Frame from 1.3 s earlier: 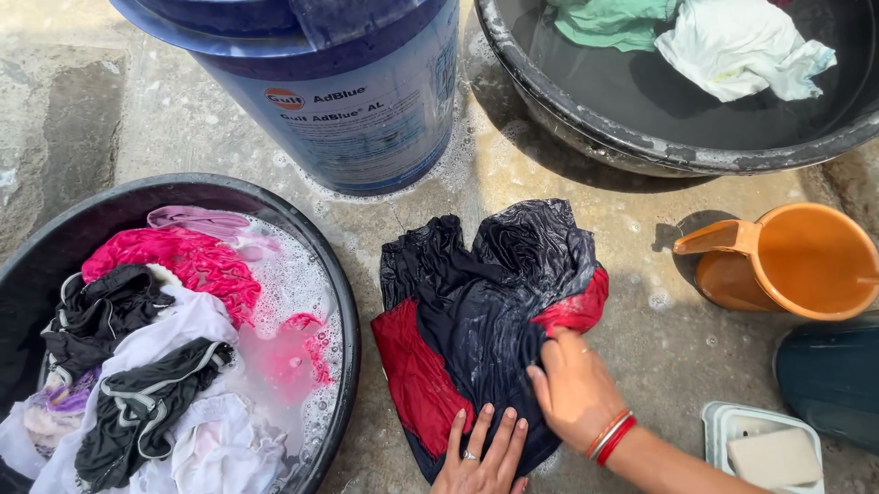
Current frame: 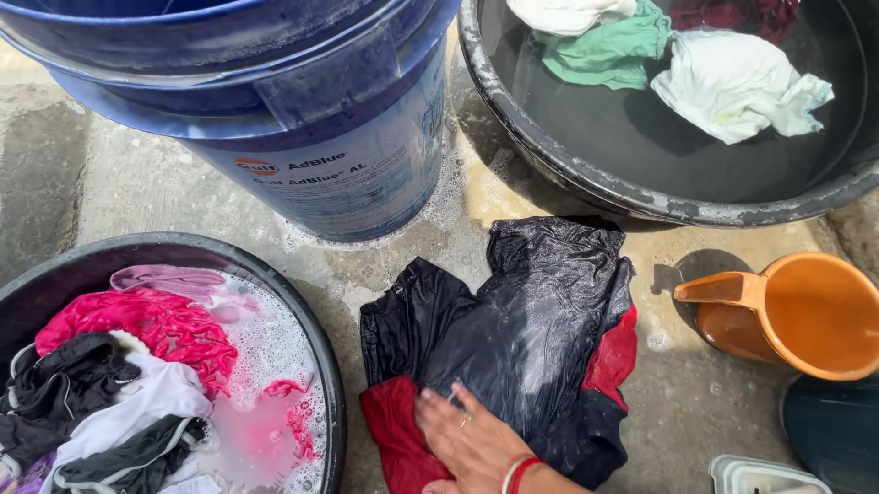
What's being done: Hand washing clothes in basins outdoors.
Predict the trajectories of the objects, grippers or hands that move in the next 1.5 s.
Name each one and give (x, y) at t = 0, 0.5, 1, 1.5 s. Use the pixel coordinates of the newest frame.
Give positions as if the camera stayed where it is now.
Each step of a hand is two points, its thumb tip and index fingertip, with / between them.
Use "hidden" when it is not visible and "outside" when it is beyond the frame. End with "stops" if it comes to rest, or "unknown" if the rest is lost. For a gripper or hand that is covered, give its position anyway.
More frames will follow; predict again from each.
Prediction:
navy and red shorts: (501, 364) (496, 373) (491, 381) (494, 341)
right hand: (456, 387)/(467, 324) (492, 381)/(488, 332) (779, 362)/(788, 332) (486, 360)/(498, 329)

